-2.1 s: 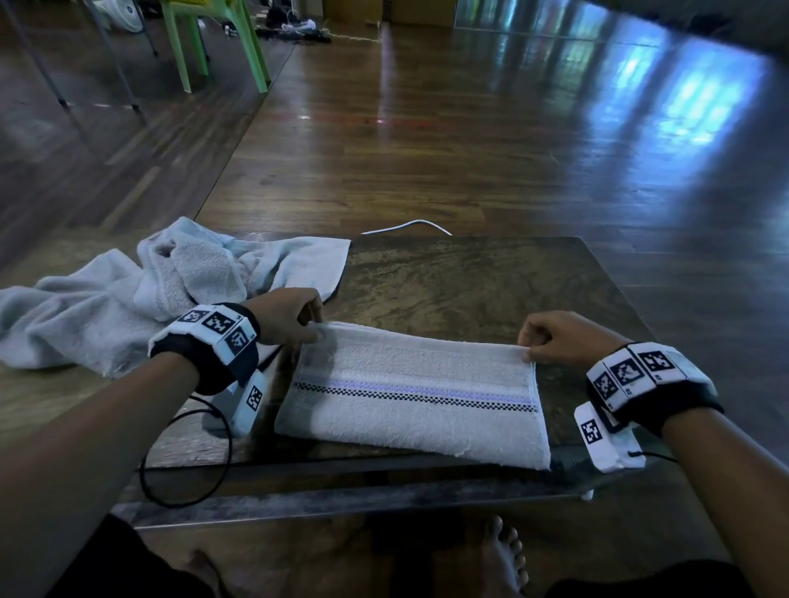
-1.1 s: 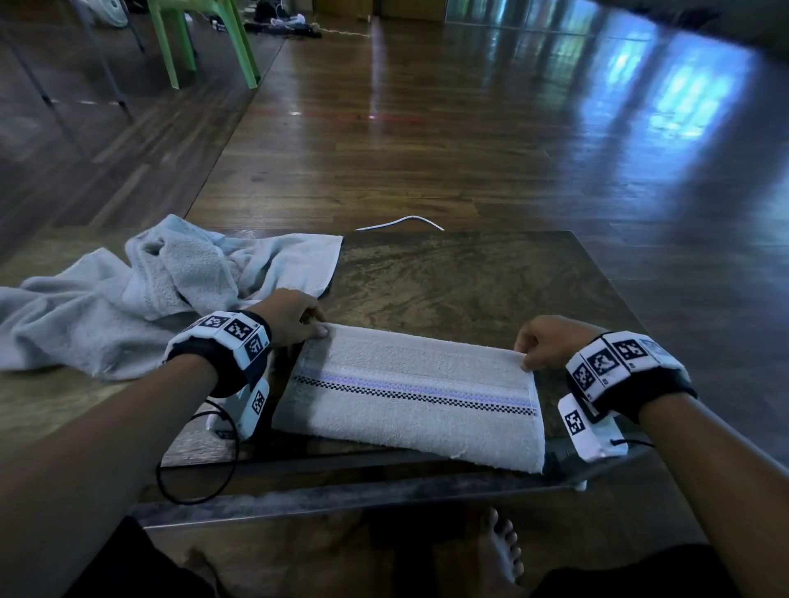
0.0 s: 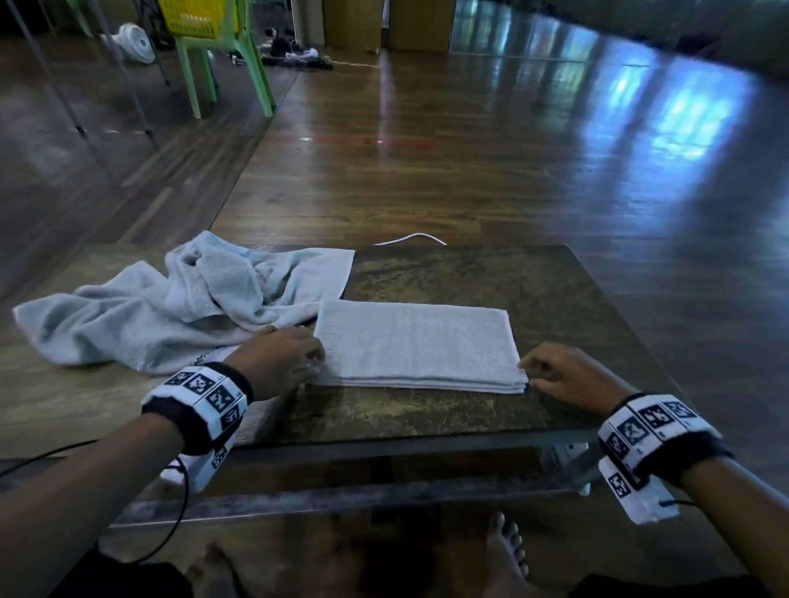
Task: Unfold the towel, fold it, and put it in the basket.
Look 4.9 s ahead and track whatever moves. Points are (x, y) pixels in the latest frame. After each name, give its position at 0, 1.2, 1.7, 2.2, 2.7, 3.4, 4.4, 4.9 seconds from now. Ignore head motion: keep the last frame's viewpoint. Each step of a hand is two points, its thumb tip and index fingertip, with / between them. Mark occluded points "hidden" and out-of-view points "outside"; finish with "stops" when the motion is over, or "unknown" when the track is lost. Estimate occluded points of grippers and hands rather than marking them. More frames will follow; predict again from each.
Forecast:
white towel with purple and checkered stripe: (417, 346) (411, 346) (413, 346) (412, 350) (423, 343) (414, 351) (438, 339) (376, 346)
left hand: (318, 371)/(321, 363) (395, 378)/(398, 368) (388, 384)/(390, 380) (323, 377)/(309, 376) (333, 373)/(327, 337) (333, 370)/(328, 337) (319, 364)/(301, 367) (327, 320)/(321, 298)
right hand: (531, 383)/(518, 368) (447, 384)/(445, 374) (460, 391)/(453, 386) (490, 369)/(507, 378) (347, 345)/(352, 318) (474, 351)/(494, 322) (328, 299)/(322, 302) (392, 272)/(385, 271)

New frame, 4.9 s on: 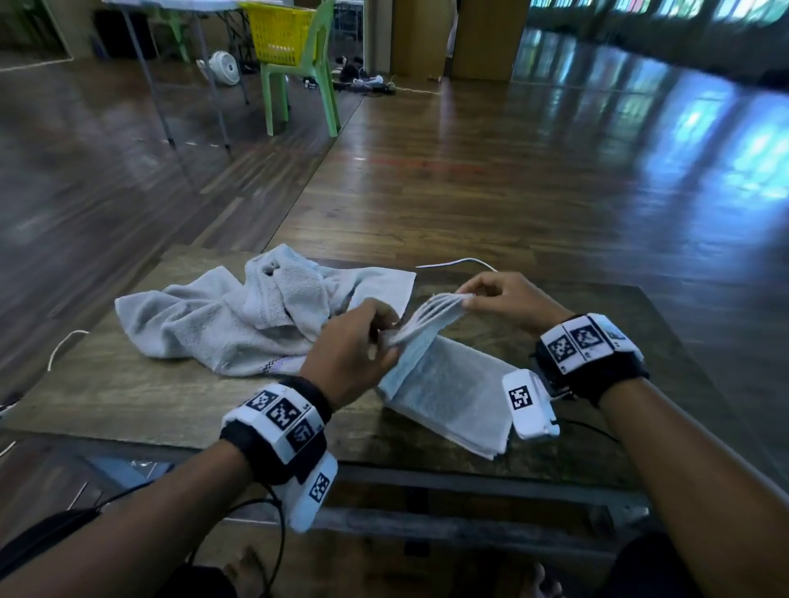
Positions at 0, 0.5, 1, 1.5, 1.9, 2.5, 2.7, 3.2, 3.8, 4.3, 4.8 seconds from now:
white towel with purple and checkered stripe: (444, 376) (462, 376) (463, 380) (467, 390) (483, 424) (480, 426) (481, 425) (482, 422) (484, 420) (490, 421) (484, 421)
left hand: (402, 345)/(397, 322) (494, 434)/(499, 414) (499, 449)/(504, 435) (447, 371)/(463, 354) (451, 417)/(439, 420) (446, 375)/(447, 376) (447, 372)/(445, 372) (445, 360)/(444, 362) (436, 354)/(444, 357) (482, 398)/(471, 361) (441, 377)/(434, 372)
right hand: (463, 302)/(457, 300) (519, 359)/(518, 354) (514, 373)/(519, 369) (488, 450)/(474, 436) (542, 411)/(515, 392) (525, 390)/(524, 383) (526, 386)/(528, 383) (528, 379)/(529, 379) (521, 375)/(518, 376) (504, 412)/(517, 377) (554, 400)/(549, 427)

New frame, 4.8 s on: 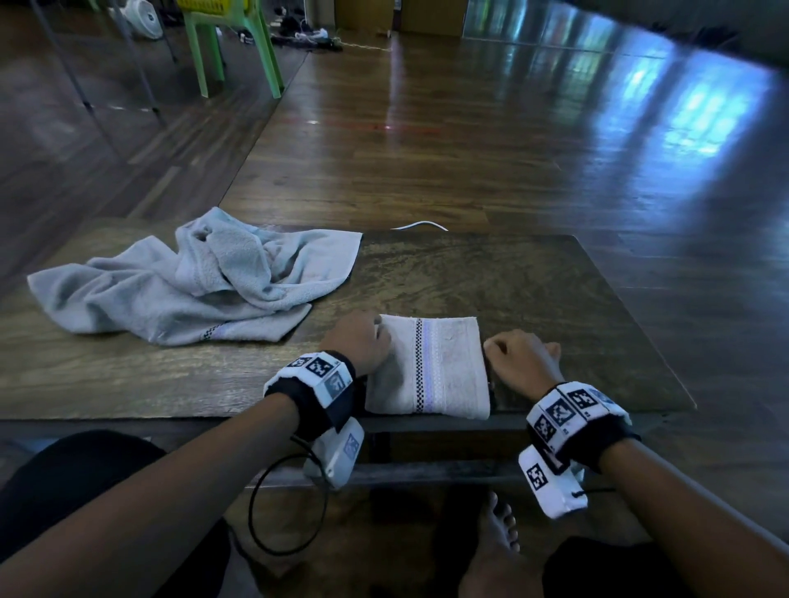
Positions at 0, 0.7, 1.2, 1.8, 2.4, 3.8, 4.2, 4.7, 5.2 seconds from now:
white towel with purple and checkered stripe: (428, 366) (423, 368) (411, 380) (68, 326) outside outside outside outside outside
left hand: (385, 329)/(380, 326) (380, 347)/(364, 355) (363, 366)/(365, 368) outside unknown
right hand: (490, 341)/(487, 365) (464, 354)/(466, 366) (458, 377)/(455, 371) (139, 289)/(133, 283) outside outside outside outside outside

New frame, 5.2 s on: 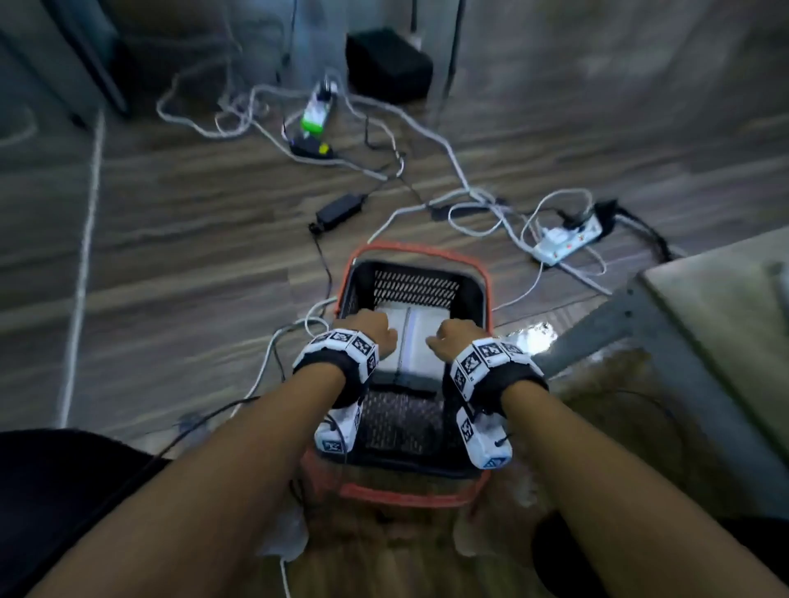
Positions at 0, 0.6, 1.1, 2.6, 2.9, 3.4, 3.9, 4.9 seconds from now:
left hand: (392, 326)/(375, 334) outside outside unknown
right hand: (428, 338)/(450, 350) outside outside unknown

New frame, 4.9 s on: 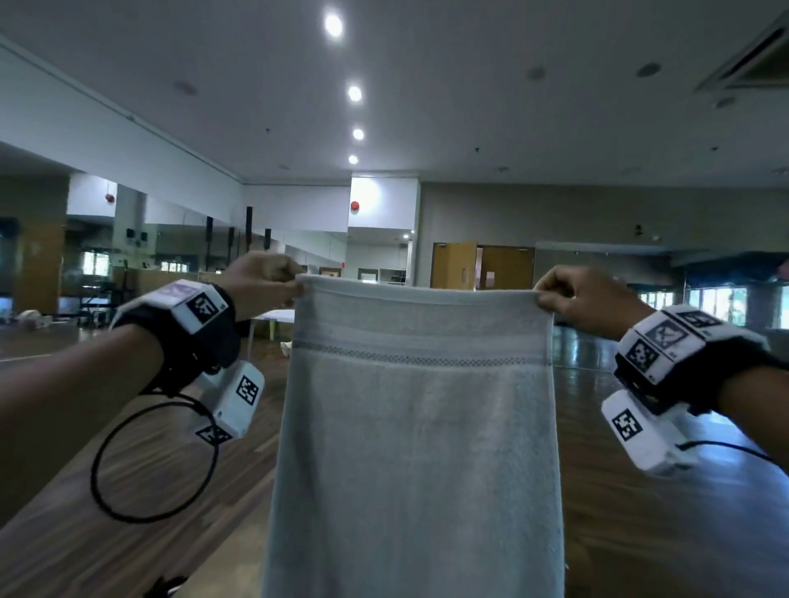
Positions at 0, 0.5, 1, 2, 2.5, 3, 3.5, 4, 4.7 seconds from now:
white towel with purple and checkered stripe: (419, 450) (422, 500) outside outside outside outside outside outside outside
left hand: (306, 289)/(307, 288) (330, 334)/(331, 331) outside outside outside outside outside (292, 552)/(296, 542) (289, 526)/(295, 524)
right hand: (532, 301)/(534, 301) (525, 342)/(523, 343) outside outside outside outside outside (563, 588)/(555, 579) (580, 575)/(574, 575)

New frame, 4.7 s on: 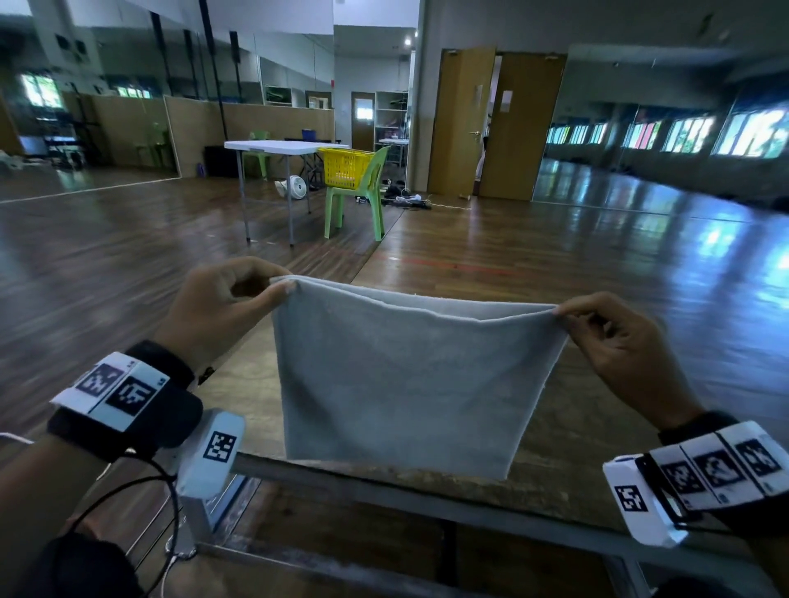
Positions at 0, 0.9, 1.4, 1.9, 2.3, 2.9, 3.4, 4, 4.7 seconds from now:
white towel with purple and checkered stripe: (409, 385) (424, 394) (425, 426) (420, 464) (420, 448) (423, 432) (424, 441) (422, 441) (425, 447)
left hand: (294, 284)/(299, 282) (300, 300)/(298, 303) (332, 340)/(331, 340) (317, 492)/(316, 488) (335, 455)/(332, 453) (335, 423)/(334, 426) (337, 457)/(337, 458) (332, 452)/(333, 450) (336, 475)/(334, 474)
right hand: (564, 319)/(559, 317) (579, 337)/(565, 318) (529, 357)/(522, 354) (513, 498)/(510, 498) (504, 469)/(499, 469) (516, 434)/(514, 433) (528, 473)/(518, 462) (520, 477)/(512, 468) (528, 503)/(512, 482)

